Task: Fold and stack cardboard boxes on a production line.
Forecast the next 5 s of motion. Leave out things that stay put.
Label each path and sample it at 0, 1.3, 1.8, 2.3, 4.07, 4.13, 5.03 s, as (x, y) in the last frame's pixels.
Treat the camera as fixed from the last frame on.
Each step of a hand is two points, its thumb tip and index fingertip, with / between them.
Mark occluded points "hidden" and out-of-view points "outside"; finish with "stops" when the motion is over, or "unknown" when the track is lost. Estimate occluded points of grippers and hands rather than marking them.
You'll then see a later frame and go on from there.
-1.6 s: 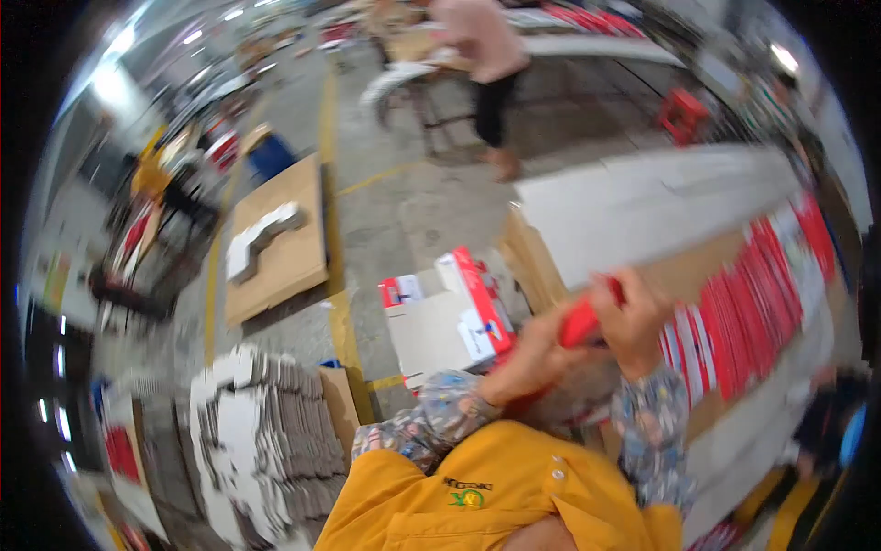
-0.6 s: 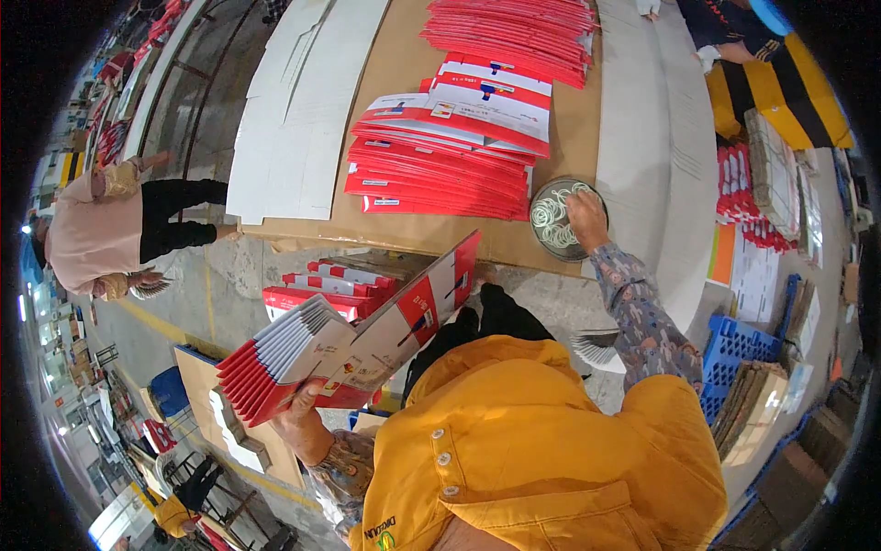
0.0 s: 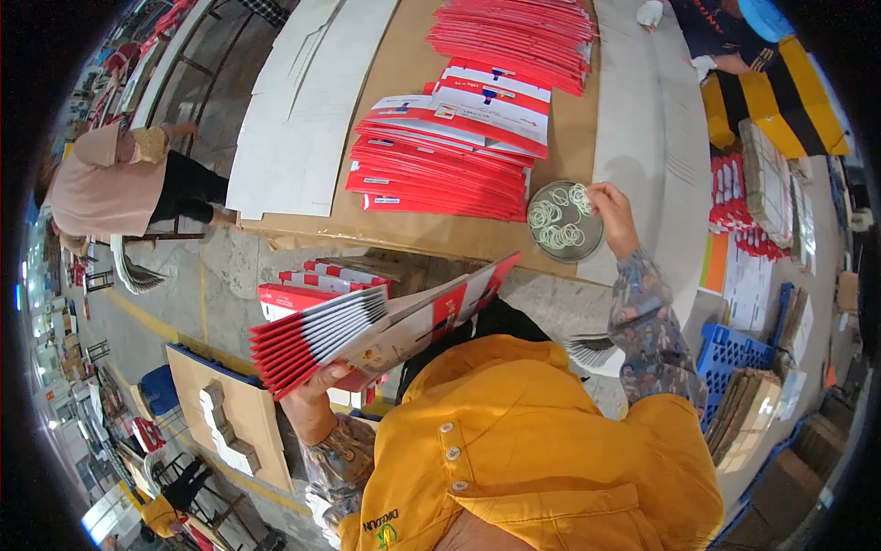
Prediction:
bundle of red and white flat cartons: (379, 333) (316, 394) (308, 381) (331, 373) (295, 361) (297, 362) (301, 358)
white rubber band: (582, 201) (313, 261) (318, 303) (303, 265) (279, 286) (280, 288) hidden
left hand: (344, 369)/(309, 335) (371, 374)/(351, 309) (340, 317)/(330, 276) (319, 303)/(312, 261) (279, 342)/(279, 330) stops
right hand: (590, 193)/(588, 194) (301, 228)/(326, 228) (373, 300)/(362, 296) (343, 231)/(332, 216) (357, 372)/(357, 367) (358, 373)/(358, 369) (381, 379)/(386, 380)

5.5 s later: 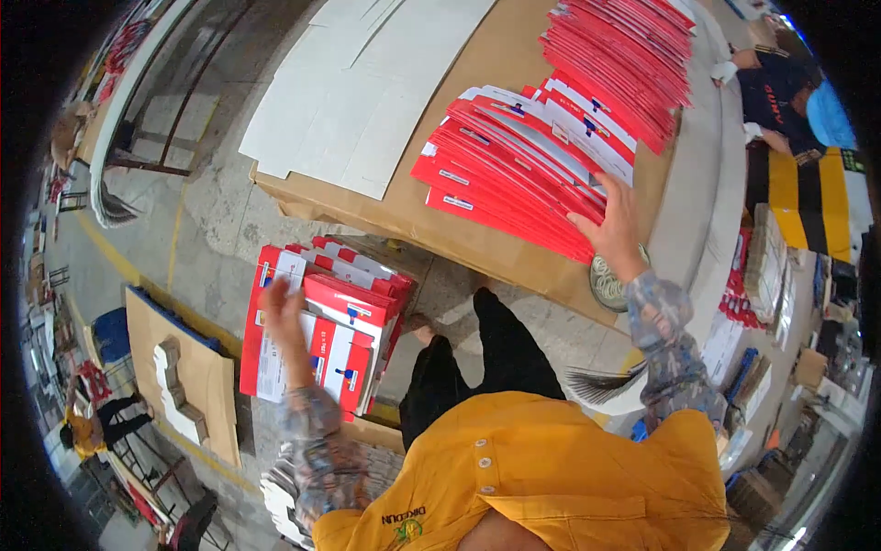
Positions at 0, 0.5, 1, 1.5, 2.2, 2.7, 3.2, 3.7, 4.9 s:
bundle of red and white flat cartons: (530, 152) (530, 152) (520, 139) (507, 148) (537, 128) (505, 129) (570, 68) (575, 54) (365, 96)
left hand: (297, 292)/(282, 278) (511, 230)/(486, 223) (526, 196)/(500, 194) (519, 186)/(526, 188) (534, 183)/(525, 180) (548, 124)/(543, 130) (547, 111)/(518, 71) (541, 116)/(513, 55) (265, 125)/(242, 132)
right hand: (574, 213)/(598, 179) (561, 200)/(564, 147) (587, 180)/(559, 140) (558, 220)/(541, 179) (591, 177)/(572, 120) (559, 203)/(550, 159) (606, 74)/(650, 12) (570, 92)/(594, 60) (530, 223)/(545, 180)

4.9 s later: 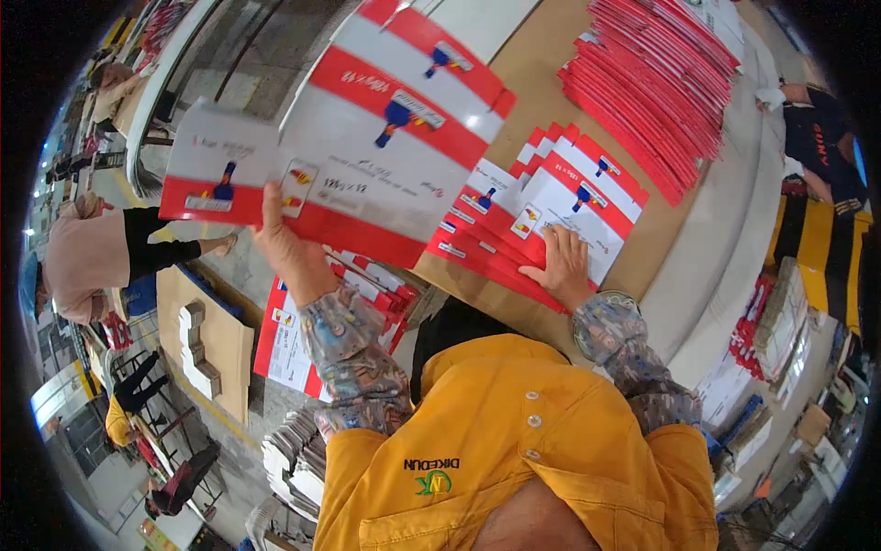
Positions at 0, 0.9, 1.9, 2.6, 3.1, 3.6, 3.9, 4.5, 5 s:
bundle of red and white flat cartons: (365, 152) (386, 217) (500, 172) (561, 117) (569, 117) (542, 114) (528, 120) (552, 124) (572, 129)
small batch of red and white flat cartons: (578, 207) (602, 180) (619, 175) hidden hidden hidden hidden hidden hidden
left hand: (273, 185)/(258, 180) (287, 245)/(290, 234) (479, 159)/(459, 136) (542, 168)/(479, 87) (552, 153)/(519, 106) (546, 142)/(524, 107) (551, 146)/(525, 114) unknown
right hand: (525, 267)/(546, 228) (597, 197)/(601, 192) (506, 201)/(524, 158) (539, 152)/(585, 119) (563, 152)/(607, 113) (476, 92)/(520, 68) (510, 62)/(535, 84) (576, 195)/(597, 149) (569, 176)/(571, 137)

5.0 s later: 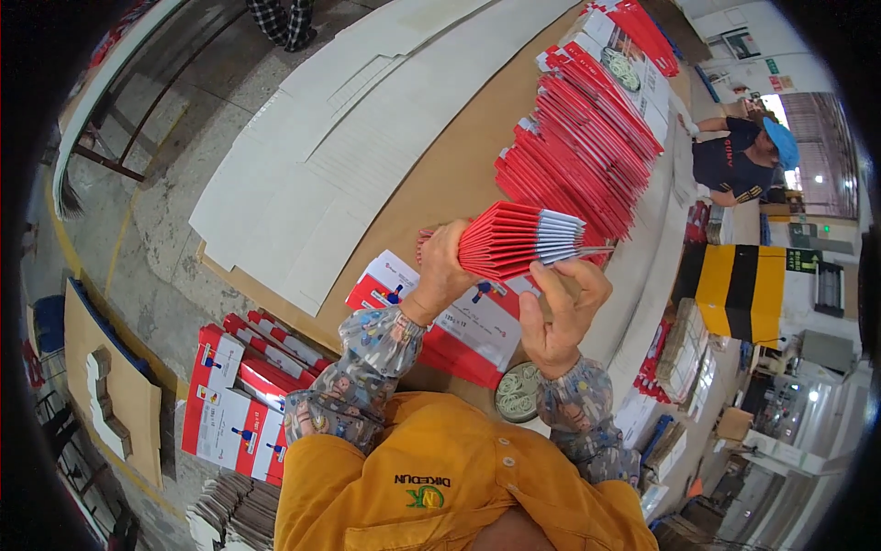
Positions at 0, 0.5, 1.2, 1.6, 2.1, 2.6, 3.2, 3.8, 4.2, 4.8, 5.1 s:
bundle of red and white flat cartons: (523, 244) (519, 247) (523, 250) (520, 254) (511, 261) (512, 265) (478, 225) (381, 207) (534, 241) (514, 235) (526, 252)
single red and white flat carton: hidden hidden hidden hidden hidden (549, 243) (684, 253) (504, 295) (504, 316) stops
left hand: (499, 259)/(478, 230) (500, 258)/(479, 234) (501, 261)/(480, 238) (498, 260)/(481, 240) (499, 264)/(483, 240) (497, 268)/(490, 235) (457, 231)/(438, 210) (323, 213)/(279, 194) (511, 260)/(493, 215) (509, 253)/(497, 211) (517, 250)/(496, 208)
right hand: (523, 295)/(534, 267) (525, 290)/(535, 274) (527, 286)/(537, 256) (530, 280)/(536, 260) (532, 271)/(543, 238) (564, 227)/(560, 209) (761, 304)/(753, 297) (525, 236)/(530, 218) (549, 250)/(587, 220) (504, 245)/(521, 227) (586, 317)/(602, 308)

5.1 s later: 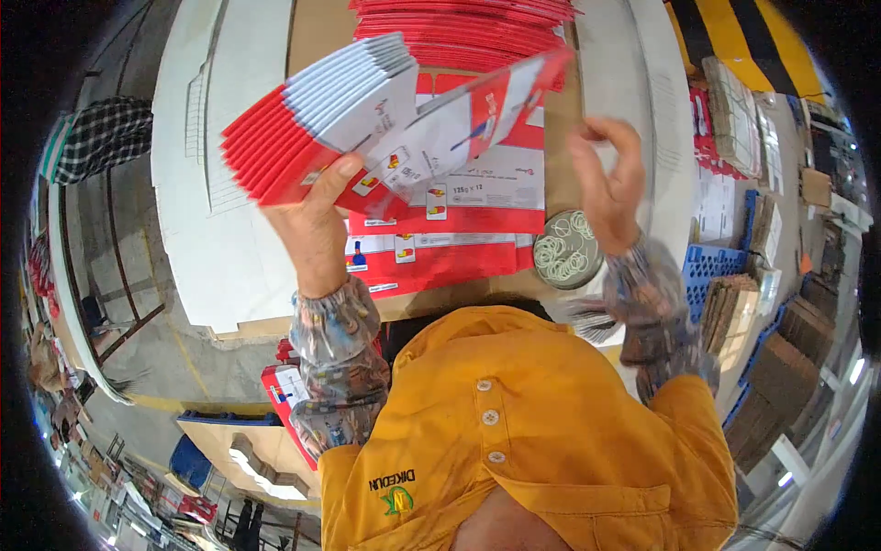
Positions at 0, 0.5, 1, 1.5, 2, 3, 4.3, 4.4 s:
bundle of red and white flat cartons: (385, 138) (418, 142) (408, 138) (377, 143) (365, 148) (304, 172) (346, 460) (341, 399)
white rubber band: hidden hidden (580, 220) (404, 59) (384, 89) (334, 179) (245, 432) (250, 401)
left hand: (357, 154)/(310, 127) (347, 152)/(295, 130) (344, 153)/(290, 131) (402, 157)/(344, 98) (412, 165)/(361, 108) (413, 157)/(375, 107) (343, 436)/(307, 405) (344, 443)/(320, 417)
right hand: (561, 146)/(578, 122) (558, 235)/(562, 234) (586, 232)/(587, 233) (438, 62)/(437, 60) (365, 74)/(371, 75) (418, 200)/(403, 189) (370, 109)/(329, 90) (355, 224)/(332, 199)

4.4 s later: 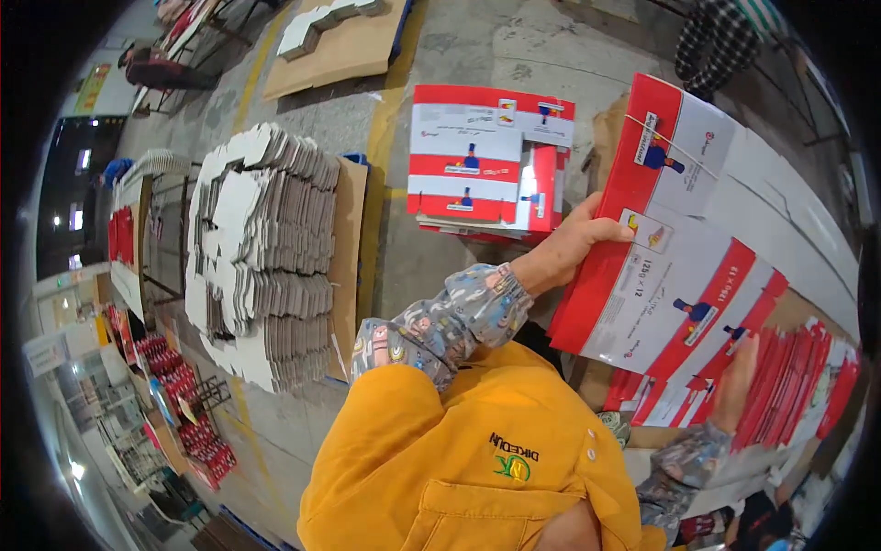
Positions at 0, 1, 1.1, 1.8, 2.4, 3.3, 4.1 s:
bundle of red and white flat cartons: (668, 262) (502, 169) (502, 165) (506, 179) (500, 163) (519, 159) (519, 159)
white rubber band: (665, 141) (426, 197) (429, 193) hidden hidden hidden hidden
single red and white flat carton: hidden hidden hidden hidden hidden (695, 391) (707, 357)
loose pile of red and white flat cartons: (654, 399) (654, 399) (654, 399) (654, 399) (654, 399) (662, 339) (684, 341)
left hand: (631, 234)/(634, 207) (488, 218)/(494, 213) (486, 215)/(492, 210) (484, 217)/(491, 215) (480, 222)/(490, 231) (643, 326)/(638, 325) (675, 319)/(678, 300)
right hand: (751, 344)/(750, 324) (552, 106)/(558, 93) (543, 100)/(549, 88) (525, 126)/(527, 102) (547, 132)/(557, 111) (634, 377)/(667, 375) (695, 395)/(703, 399)

